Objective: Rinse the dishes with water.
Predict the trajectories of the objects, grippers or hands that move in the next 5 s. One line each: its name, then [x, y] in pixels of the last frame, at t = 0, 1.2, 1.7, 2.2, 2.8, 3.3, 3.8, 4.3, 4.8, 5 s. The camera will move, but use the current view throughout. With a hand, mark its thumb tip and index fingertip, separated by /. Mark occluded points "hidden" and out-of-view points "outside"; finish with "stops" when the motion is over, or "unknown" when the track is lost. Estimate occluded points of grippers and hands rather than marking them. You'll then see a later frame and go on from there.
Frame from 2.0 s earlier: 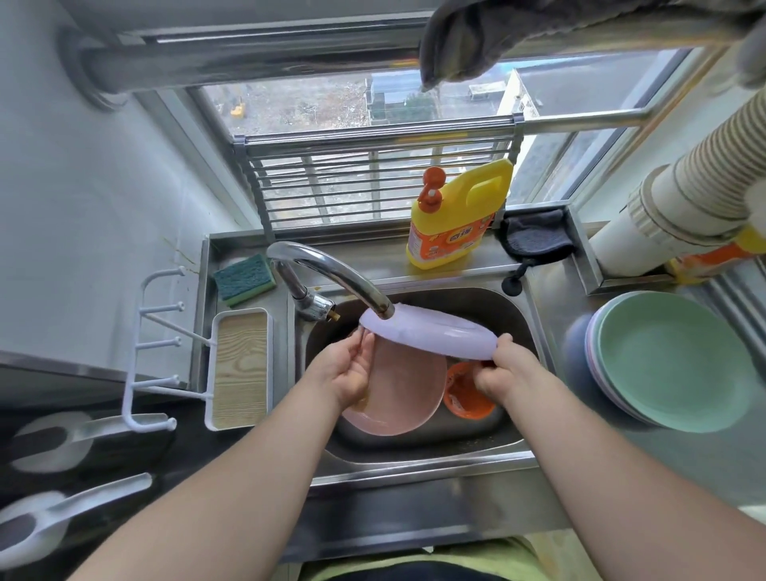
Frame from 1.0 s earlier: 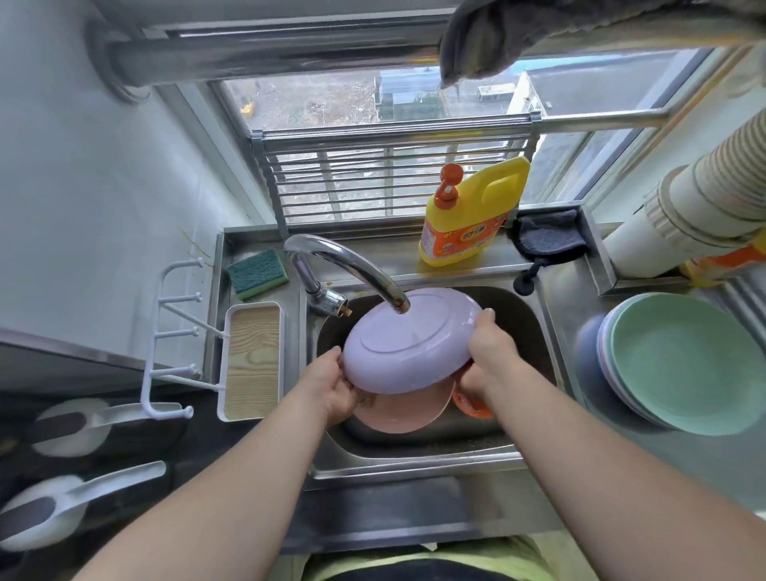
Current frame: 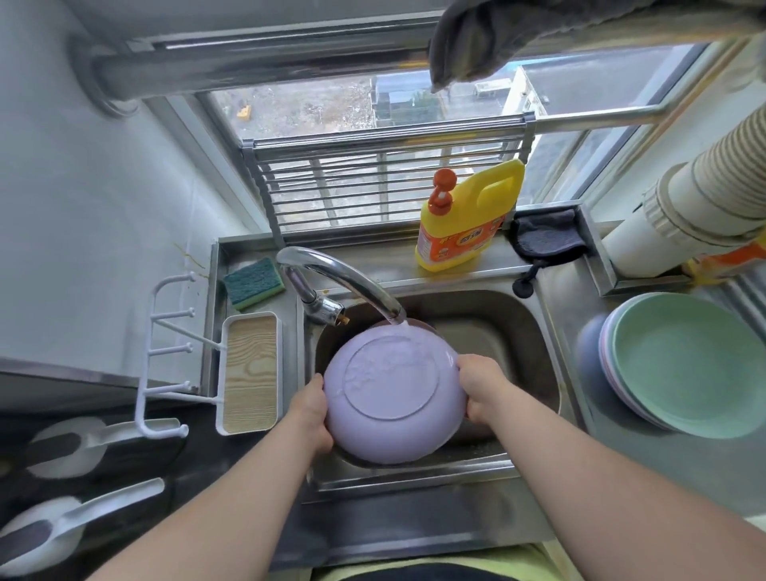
lavender plastic plate: [394, 391] [459, 362] [391, 389] [441, 355] [446, 412] [511, 404] [709, 370] [702, 367] stops
pink plastic plate: [407, 322] [407, 322] [407, 322] [407, 322] [407, 322] [407, 322] [407, 322] [407, 322] [409, 377] [400, 377]
left hand: [324, 370]/[352, 377] [404, 342]/[424, 349] [334, 407]/[350, 353] [353, 350]/[414, 351] [398, 429]/[408, 435] [433, 412]/[448, 424] [623, 339]/[619, 325] [609, 334]/[607, 338] [376, 409]/[355, 406] [377, 415]/[367, 413]
right hand: [449, 367]/[435, 369] [543, 351]/[536, 361] [451, 372]/[440, 373] [494, 296]/[481, 306] [529, 393]/[506, 406] [609, 383]/[591, 369] outside outside [471, 361]/[468, 351] [452, 371]/[456, 353]

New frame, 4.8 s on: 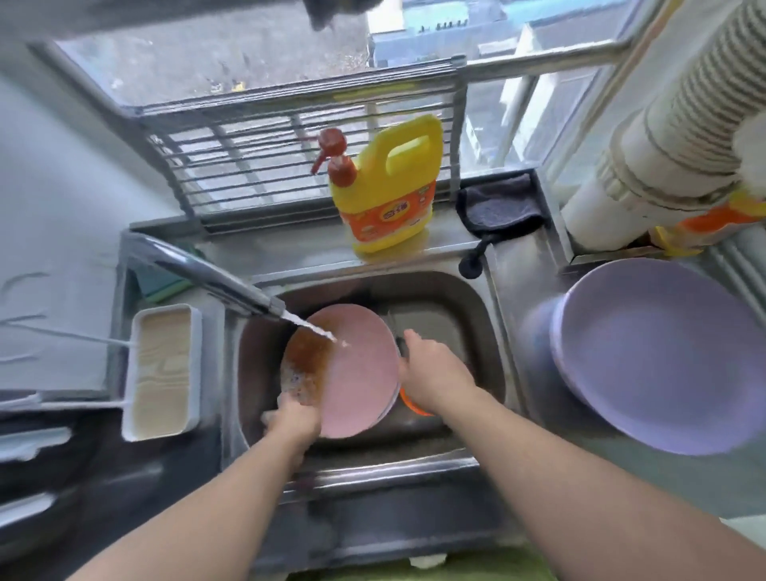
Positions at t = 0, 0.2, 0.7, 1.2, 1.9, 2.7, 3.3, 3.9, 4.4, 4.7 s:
pink plastic plate: [341, 370] [341, 371] [353, 369] [363, 388] [329, 346] [372, 381] [367, 338] [374, 370] [325, 329] [363, 334]
left hand: [311, 405]/[292, 401] [314, 411]/[307, 407] [307, 389]/[324, 399] [285, 344]/[301, 358] [234, 356]/[249, 342] [294, 331]/[310, 351] [302, 345]/[316, 342] [306, 343]/[318, 359] [209, 306]/[252, 297] [277, 346]/[328, 346]
right hand: [404, 352]/[406, 340] [392, 362]/[401, 341] [392, 343]/[383, 362] [440, 414]/[430, 417] [393, 308]/[390, 326] [443, 400]/[440, 402] [418, 301]/[429, 310] [454, 380]/[436, 388] [393, 322]/[384, 311] [406, 264]/[397, 263]

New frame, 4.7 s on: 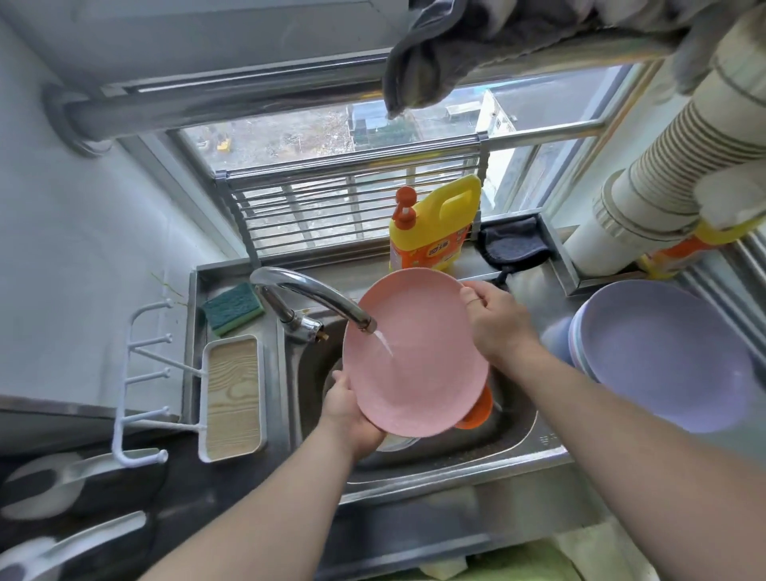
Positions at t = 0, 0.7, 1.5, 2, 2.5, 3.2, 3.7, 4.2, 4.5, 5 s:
pink plastic plate: [415, 352] [384, 364] [421, 375] [378, 386] [431, 372] [446, 379] [406, 351] [356, 373] [367, 391] [437, 378]
left hand: [345, 365]/[387, 363] [322, 304]/[343, 315] [369, 378]/[393, 389] [312, 406]/[358, 414] [359, 371]/[371, 374] [388, 329]/[394, 341] [347, 356]/[359, 364] [331, 408]/[340, 419] [321, 403]/[350, 410] [351, 365]/[381, 370]
right hand: [465, 287]/[452, 288] [446, 378]/[442, 385] [482, 340]/[481, 345] [400, 331]/[409, 360] [500, 365]/[491, 367] [515, 378]/[489, 382] [458, 335]/[454, 336] [390, 314]/[388, 330] [406, 357]/[404, 378] [523, 373]/[506, 380]

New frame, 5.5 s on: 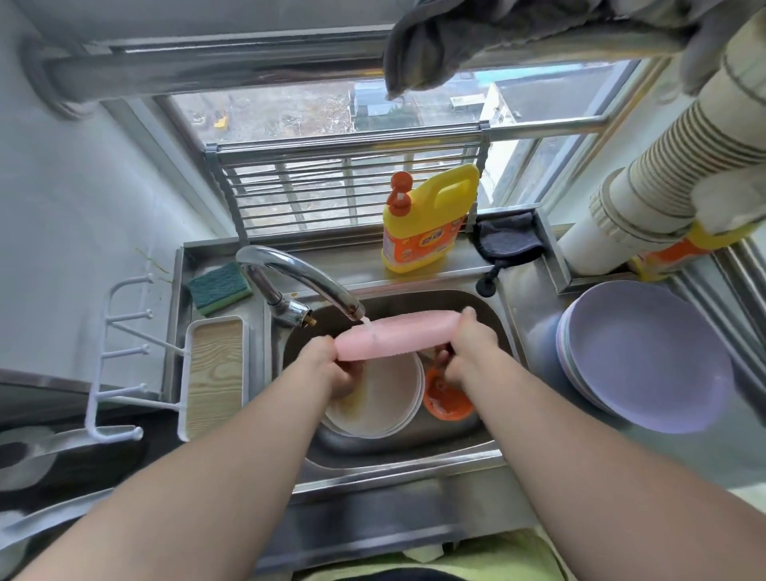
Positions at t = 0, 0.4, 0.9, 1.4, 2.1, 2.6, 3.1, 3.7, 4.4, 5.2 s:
pink plastic plate: [399, 335] [338, 369] [386, 370] [423, 358] [367, 388] [441, 368] [471, 349] [612, 322] [660, 358] [657, 356]
left hand: [355, 329]/[358, 342] [321, 413]/[326, 414] [315, 370]/[338, 371] [358, 332]/[369, 338] [313, 408]/[327, 405] [390, 361]/[401, 378] [428, 370]/[440, 373] [522, 315]/[511, 294] [576, 336]/[567, 310] [368, 327]/[371, 314]
right hand: [462, 312]/[446, 327] [381, 300]/[376, 314] [463, 360]/[446, 370] [491, 359]/[484, 370] [423, 360]/[414, 365] [520, 348]/[504, 331] [542, 303]/[524, 286] [699, 331]/[692, 303] [749, 378]/[738, 369] [508, 348]/[497, 330]

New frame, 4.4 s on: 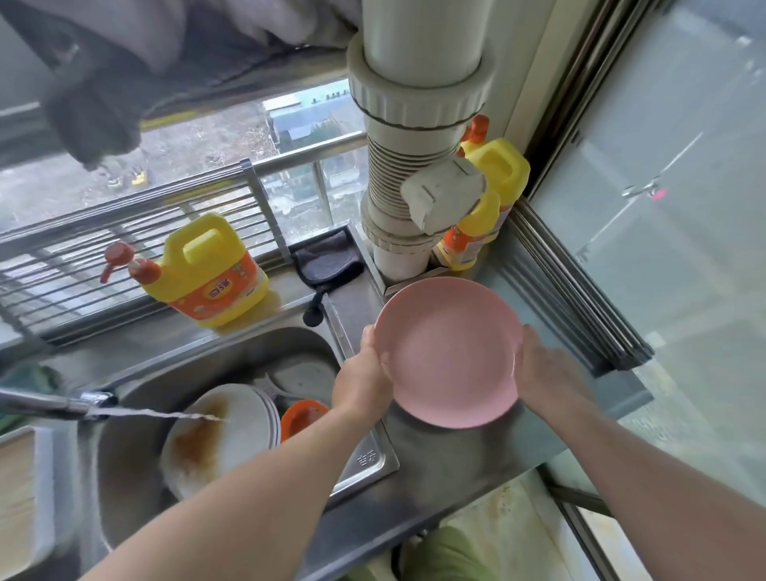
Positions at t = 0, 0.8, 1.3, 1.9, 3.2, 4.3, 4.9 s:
pink plastic plate: [450, 352] [448, 351] [448, 351] [453, 354] [137, 449] [256, 426] [255, 379]
left hand: [380, 350]/[374, 324] [178, 397]/[177, 383] [236, 404]/[238, 395] [376, 362]/[371, 361] [31, 476]/[26, 455] [239, 504]/[239, 510] [284, 408]/[299, 414]
right hand: [528, 350]/[524, 342] [304, 384]/[300, 367] [409, 348]/[402, 331] [532, 352]/[530, 344] [225, 422]/[227, 421] [271, 350]/[280, 368] [181, 343]/[190, 294]

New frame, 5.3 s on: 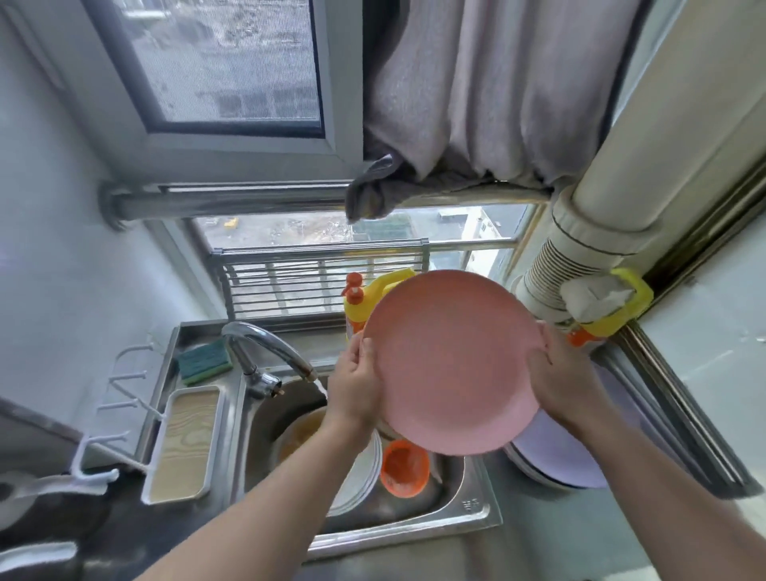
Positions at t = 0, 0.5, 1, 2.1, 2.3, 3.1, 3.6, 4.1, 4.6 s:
pink plastic plate: [452, 362] [396, 294] [396, 309] [454, 416] [532, 408] [545, 432] [571, 430] stops
small white plate: [323, 461] [323, 461] [323, 461] [323, 461] [323, 461] [323, 461] [330, 454] [330, 455] [380, 426]
left hand: [369, 333]/[386, 330] [288, 278]/[311, 304] [317, 280]/[340, 269] [393, 407]/[406, 407] [476, 389]/[476, 383] [498, 392]/[492, 398] [306, 483]/[299, 476] [300, 475]/[299, 476] [343, 429]/[356, 435]
right hand: [535, 348]/[519, 337] [497, 293]/[486, 282] [469, 313]/[451, 321] [523, 373]/[507, 366] [608, 380]/[597, 386] [626, 410]/[632, 421] [381, 426]/[380, 429] [376, 428]/[380, 418] [426, 413]/[414, 421]

